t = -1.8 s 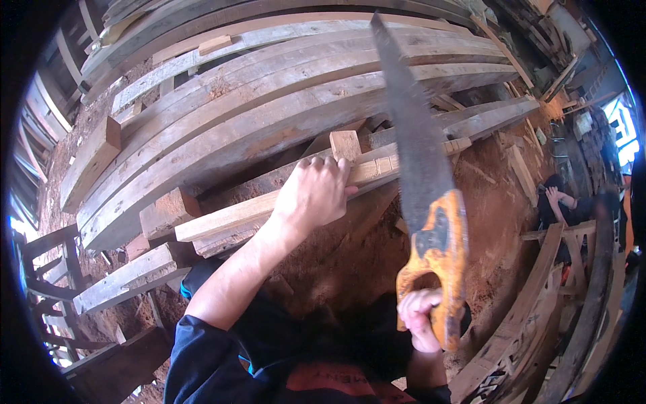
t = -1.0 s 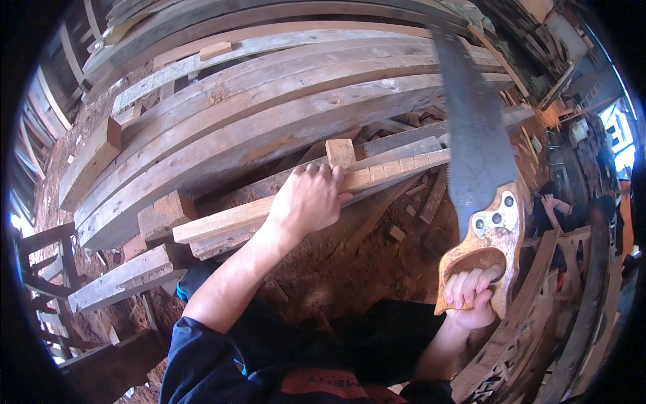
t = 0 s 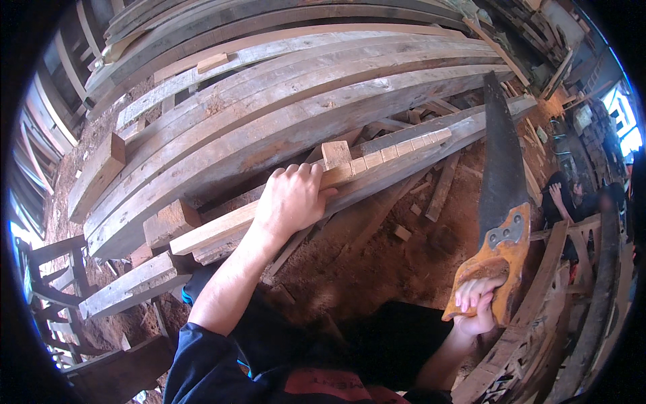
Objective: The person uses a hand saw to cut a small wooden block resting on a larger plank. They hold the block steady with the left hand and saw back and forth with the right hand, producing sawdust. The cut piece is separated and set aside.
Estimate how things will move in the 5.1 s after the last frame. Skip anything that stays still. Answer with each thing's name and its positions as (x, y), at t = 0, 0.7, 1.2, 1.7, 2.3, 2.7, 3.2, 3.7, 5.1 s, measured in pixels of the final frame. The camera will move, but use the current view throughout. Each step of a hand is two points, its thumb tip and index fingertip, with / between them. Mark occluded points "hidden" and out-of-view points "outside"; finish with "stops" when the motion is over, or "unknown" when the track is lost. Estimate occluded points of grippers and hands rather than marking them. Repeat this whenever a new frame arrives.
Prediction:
hand saw with orange handle: (504, 192) (394, 186) (386, 189) (384, 189) (384, 191) (372, 194) (370, 200) (360, 193) (436, 164)
right hand: (490, 295)/(482, 293) (411, 329)/(421, 313) (403, 327)/(415, 314) (397, 331)/(411, 318) (396, 320)/(406, 311) (383, 331)/(393, 319) (374, 326)/(378, 325) (361, 315)/(371, 314) (451, 280)/(444, 278)

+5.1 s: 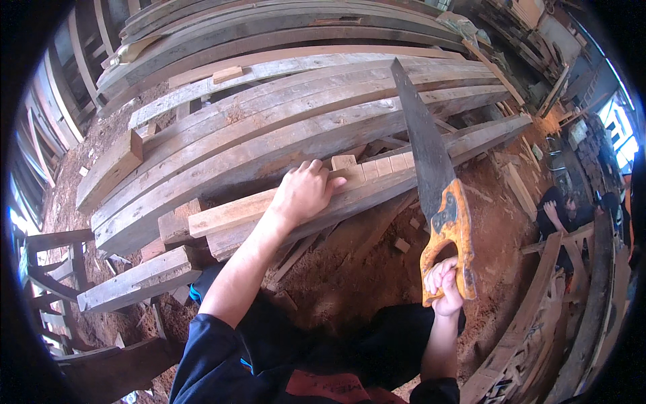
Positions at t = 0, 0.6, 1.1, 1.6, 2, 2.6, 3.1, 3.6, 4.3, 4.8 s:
hand saw with orange handle: (435, 174) (435, 185) (427, 189) (429, 194) (426, 189) stops
left hand: (343, 187)/(321, 180) (352, 206)/(331, 179) (297, 166)/(273, 117) unknown
right hand: (450, 275)/(444, 274) (442, 287)/(440, 285) (429, 285)/(427, 289) (435, 281)/(429, 287) (430, 282)/(426, 285) (431, 282)/(428, 283) stops

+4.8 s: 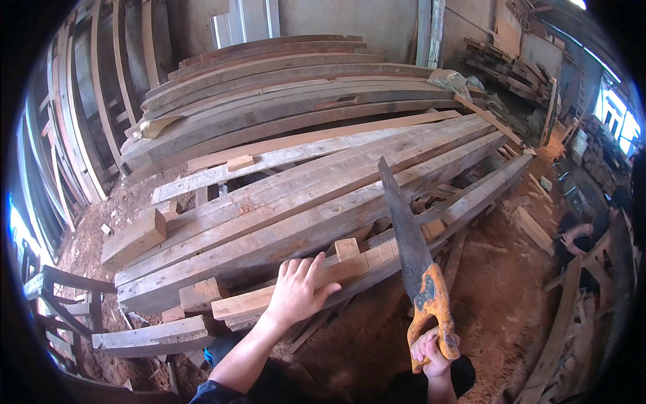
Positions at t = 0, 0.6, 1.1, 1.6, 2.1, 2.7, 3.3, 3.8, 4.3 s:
left hand: (341, 295)/(325, 276) outside outside outside outside outside/(345, 397) outside (382, 330)/(373, 304) (351, 282)/(328, 264)

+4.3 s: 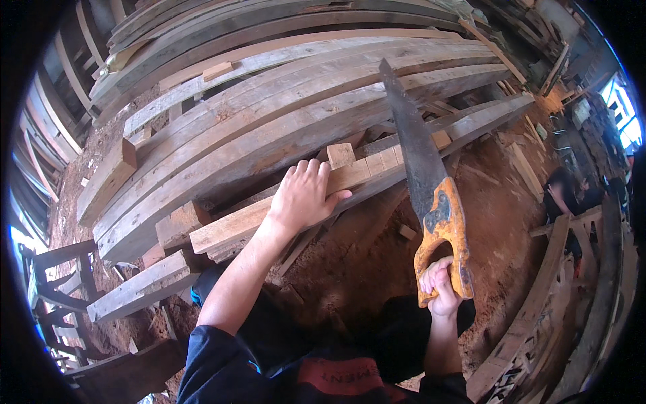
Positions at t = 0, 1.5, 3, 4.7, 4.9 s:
hand saw with orange handle: (426, 174) (399, 186) (382, 184) (387, 192) (393, 199)
left hand: (348, 195)/(321, 172) (349, 183)/(324, 174) (343, 180)/(322, 171) stops
right hand: (436, 274)/(436, 272) (409, 310)/(413, 303) (377, 296)/(385, 291) (383, 299)/(390, 297) (392, 316)/(395, 307)

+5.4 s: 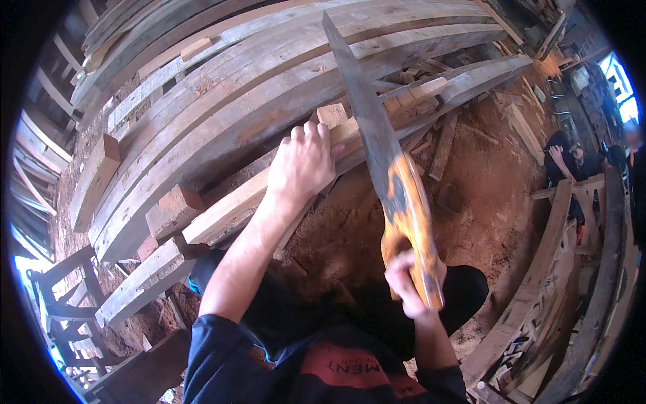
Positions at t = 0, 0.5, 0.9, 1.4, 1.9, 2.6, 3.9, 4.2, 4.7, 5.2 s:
hand saw with orange handle: (383, 155) (390, 217) (398, 215) (398, 213) (395, 213) (393, 214) (394, 193) (390, 192) stops
light wooden stick with saw notches: (321, 144) (317, 143) (318, 147) (318, 147) (319, 146) (319, 146) (318, 158) (320, 157) (326, 149) (323, 152)
left hand: (340, 147)/(316, 136) (333, 145)/(309, 136) (332, 149)/(314, 140) (335, 151)/(313, 140) (339, 150)/(314, 139) (343, 150)/(317, 138) (328, 160)/(319, 147) (336, 162)/(320, 146) (339, 164)/(297, 130) (325, 180)/(300, 151)
right hand: (385, 272)/(393, 270) (393, 348)/(399, 335) (438, 337)/(417, 329) (444, 329)/(418, 319) (438, 331)/(413, 325) (399, 342)/(406, 335) (397, 339)/(406, 331) (392, 335)/(397, 329) (386, 333)/(393, 328) (388, 331)/(396, 327)

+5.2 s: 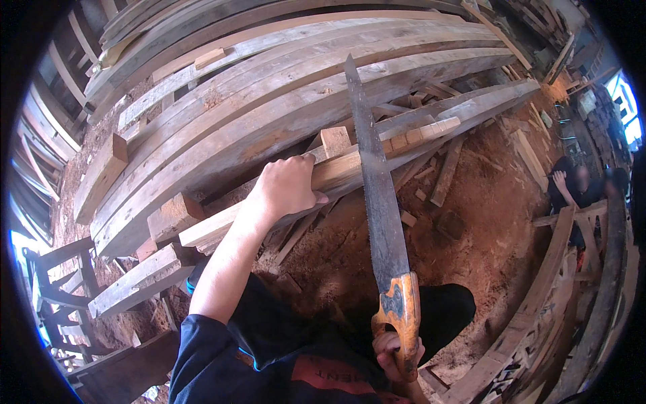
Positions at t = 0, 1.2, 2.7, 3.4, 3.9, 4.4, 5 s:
hand saw with orange handle: (384, 217) (390, 211) (390, 200) (391, 224) (395, 210) (390, 191) (394, 173)
left hand: (325, 201)/(303, 171) (319, 196)/(307, 177) (309, 186)/(305, 179) (349, 180)/(325, 153) (348, 177)/(329, 164) (351, 186)/(330, 170) (346, 177)/(327, 165)
right hand: (375, 352)/(383, 348) (377, 338)/(385, 335) (402, 321)/(403, 317) (380, 360)/(385, 353) (379, 338)/(386, 331) (369, 315)/(380, 308) (394, 304)/(402, 295)

